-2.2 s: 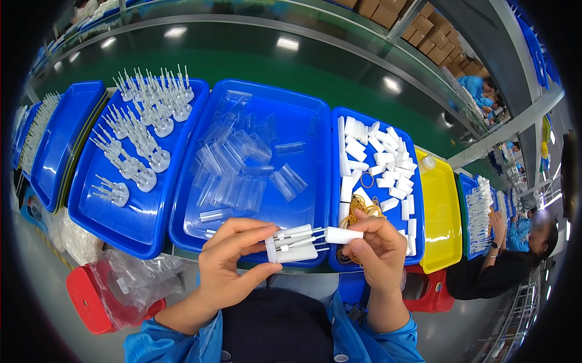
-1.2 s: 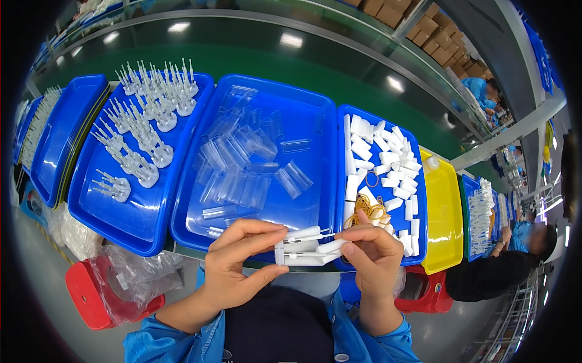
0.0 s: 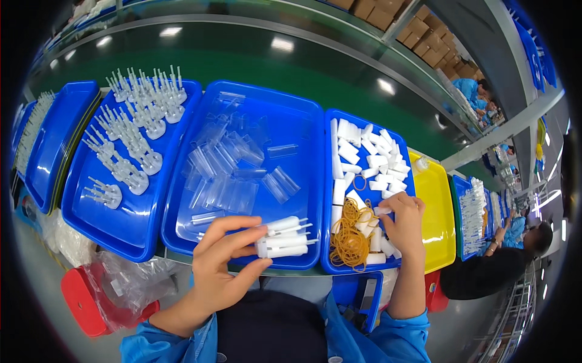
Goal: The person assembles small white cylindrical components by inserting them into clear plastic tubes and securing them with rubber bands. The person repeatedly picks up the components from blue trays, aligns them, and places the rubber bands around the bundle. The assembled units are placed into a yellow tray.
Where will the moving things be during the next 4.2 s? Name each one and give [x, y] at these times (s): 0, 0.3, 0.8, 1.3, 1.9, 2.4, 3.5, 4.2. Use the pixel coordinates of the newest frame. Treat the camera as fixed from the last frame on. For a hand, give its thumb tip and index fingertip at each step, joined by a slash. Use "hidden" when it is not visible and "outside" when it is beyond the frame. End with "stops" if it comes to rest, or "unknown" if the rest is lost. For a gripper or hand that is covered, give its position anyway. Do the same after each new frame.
white pronged holder assembly: [282, 239] [284, 245] [285, 250] [283, 248] [292, 252] [271, 245] [275, 247] [276, 247]
white wedge-shaped insert: [384, 210] [387, 217] [320, 251] [318, 251] [301, 254] [271, 245] hidden hidden
clear plastic tube: [286, 181] [286, 181] [286, 181] [286, 181] [286, 181] [286, 181] [334, 250] [323, 254]
left hand: [267, 259]/[263, 231] [271, 268]/[267, 237] [271, 272]/[268, 240] [270, 268]/[267, 233] [279, 273]/[280, 239] [257, 265]/[254, 233] [268, 266]/[271, 240] [272, 267]/[274, 241]
right hand: [385, 215]/[384, 207] [376, 222]/[390, 217] [331, 254]/[330, 241] [329, 257]/[327, 246] [315, 262]/[312, 254] [313, 225]/[307, 219] [349, 249]/[350, 234] [330, 260]/[339, 244]

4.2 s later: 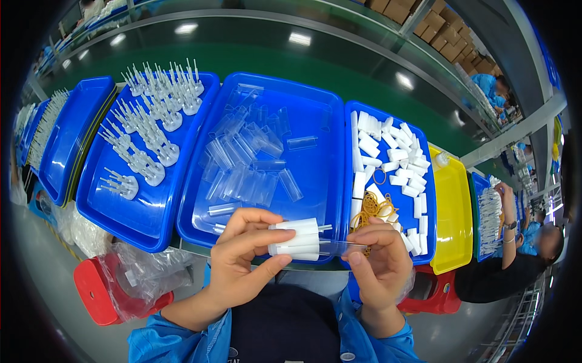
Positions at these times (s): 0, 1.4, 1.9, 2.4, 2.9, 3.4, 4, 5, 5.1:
white pronged holder assembly: [295, 240] [294, 231] [245, 209] [280, 232] [289, 238] [291, 238] [291, 234] [214, 190] [227, 198]
clear plastic tube: [342, 249] [302, 224] hidden hidden hidden hidden hidden hidden hidden
clear plastic tube: [290, 184] [290, 184] [293, 203] [348, 219] [334, 241] [331, 242] [327, 224] hidden hidden
left hand: [290, 260]/[292, 234] [298, 256]/[280, 227] [235, 228]/[225, 202] [273, 254]/[271, 225] [280, 261]/[280, 233] [284, 261]/[287, 235] [287, 259]/[280, 229] [211, 214]/[197, 180] [217, 222]/[208, 190]
right hand: [349, 255]/[358, 239] [274, 251]/[318, 213] [300, 219]/[304, 206] [365, 229]/[356, 217] [356, 238]/[354, 229] [353, 238]/[351, 231] [322, 232]/[342, 205] [272, 231]/[260, 213] [278, 232]/[271, 216]

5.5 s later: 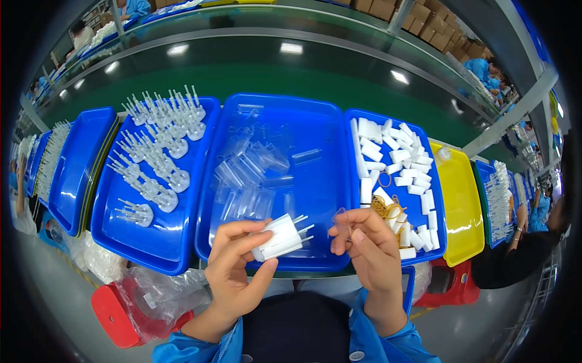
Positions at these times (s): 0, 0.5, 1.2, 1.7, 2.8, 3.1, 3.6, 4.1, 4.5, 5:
white pronged holder assembly: [277, 238] [286, 247] [290, 246] [293, 245] [298, 241] [239, 218] [225, 222] [272, 243] [298, 252] [297, 253]
clear plastic tube: [343, 225] [346, 228] [337, 241] [336, 242] [305, 237] hidden hidden hidden hidden hidden
clear plastic tube: hidden hidden hidden hidden [243, 247] [243, 247] [254, 254] [348, 241] [345, 247] [335, 254]
left hand: [275, 259]/[270, 233] [282, 268]/[280, 243] [287, 267]/[283, 239] [287, 268]/[295, 246] [299, 258]/[277, 229] [245, 241]/[216, 210] [214, 243]/[201, 217] [269, 267]/[258, 231] [292, 277]/[290, 248] [293, 275]/[292, 247]
right hand: [355, 232]/[339, 219] [362, 232]/[358, 213] [349, 246]/[349, 226] [346, 246]/[348, 226] [281, 263]/[319, 217] [281, 246]/[303, 203] [265, 264]/[269, 248] [368, 239]/[351, 232] [364, 241]/[359, 235] [354, 245]/[351, 241]

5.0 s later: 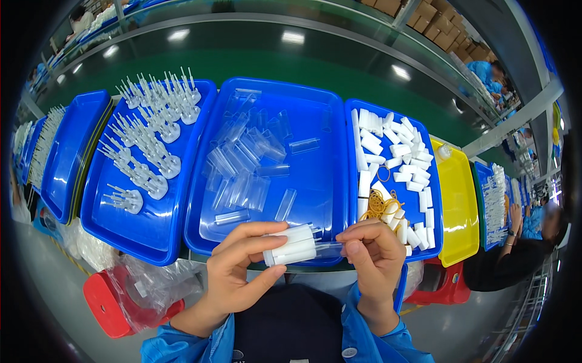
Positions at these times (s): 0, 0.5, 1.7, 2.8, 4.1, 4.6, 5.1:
white pronged holder assembly: [291, 246] [291, 241] [301, 226] [252, 210] [270, 233] [277, 240] [277, 238]
clear plastic tube: [331, 250] [326, 243] [313, 226] hidden hidden hidden hidden
clear plastic tube: [286, 205] [286, 205] [286, 205] [286, 205] [349, 228] [340, 227] [332, 235]
left hand: [285, 269]/[286, 240] [285, 263]/[298, 245] [296, 254]/[279, 219] [223, 226]/[241, 192] [270, 256]/[263, 225] [276, 261]/[274, 226] [277, 258]/[275, 224]
right hand: [351, 240]/[347, 236] [340, 237]/[342, 230] [283, 253]/[322, 206] [287, 248]/[300, 197] [363, 221]/[348, 209] [349, 232]/[359, 215] [340, 241]/[352, 221]

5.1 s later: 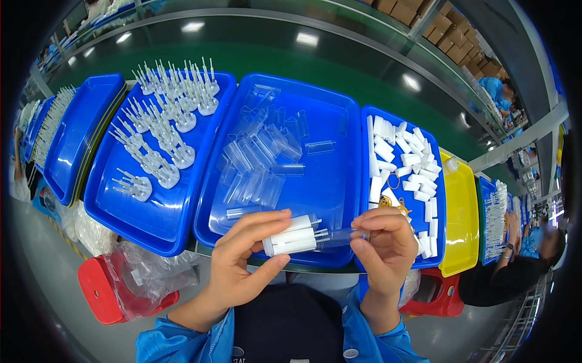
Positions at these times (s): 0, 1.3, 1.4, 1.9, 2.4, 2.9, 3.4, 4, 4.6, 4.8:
white pronged holder assembly: [290, 236] [297, 243] [297, 240] [315, 232] [319, 246] [320, 257] [301, 246] [304, 241] [307, 242] [313, 246]
clear plastic tube: [344, 237] [334, 240] [338, 233] [330, 226] hidden hidden hidden hidden hidden hidden
left hand: [287, 257]/[289, 222] [292, 262]/[300, 244] [293, 262]/[299, 236] [312, 250]/[284, 222] [307, 268]/[298, 235] [322, 289]/[321, 222] [279, 219]/[319, 204] [307, 254]/[310, 211] [299, 247]/[310, 217] [306, 253]/[318, 224]
right hand: [351, 243]/[364, 224] [337, 248]/[347, 226] [336, 242]/[354, 215] [294, 256]/[360, 198] [309, 274]/[358, 210] [324, 287]/[352, 214] [298, 275]/[330, 222] [353, 259]/[367, 216] [420, 205]/[426, 205] [416, 200]/[422, 200]

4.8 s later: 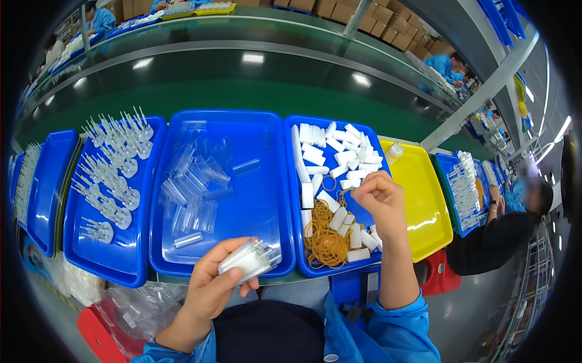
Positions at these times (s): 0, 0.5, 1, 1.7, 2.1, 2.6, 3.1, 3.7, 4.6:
white pronged holder assembly: [247, 260] [251, 260] [244, 262] [232, 284] [241, 291] [250, 295] [238, 266] [223, 272] [426, 167]
tan rubber band: [346, 194] [338, 219] [338, 214] [277, 248] [275, 259] [274, 278] [280, 265] [264, 275] hidden
left hand: [239, 267]/[252, 240] [238, 259]/[253, 239] [220, 250]/[250, 242] [206, 258]/[240, 267] [228, 271]/[263, 259] [238, 276]/[272, 268] [234, 265]/[230, 244] [189, 252]/[218, 251] [282, 280]/[284, 258]
right hand: [356, 195]/[362, 194] [344, 218]/[346, 213] [372, 217]/[343, 189] [284, 258]/[280, 238] [280, 261]/[274, 240] [288, 279]/[277, 283] [267, 298]/[275, 245] [312, 294]/[287, 261] [420, 165]/[430, 161]

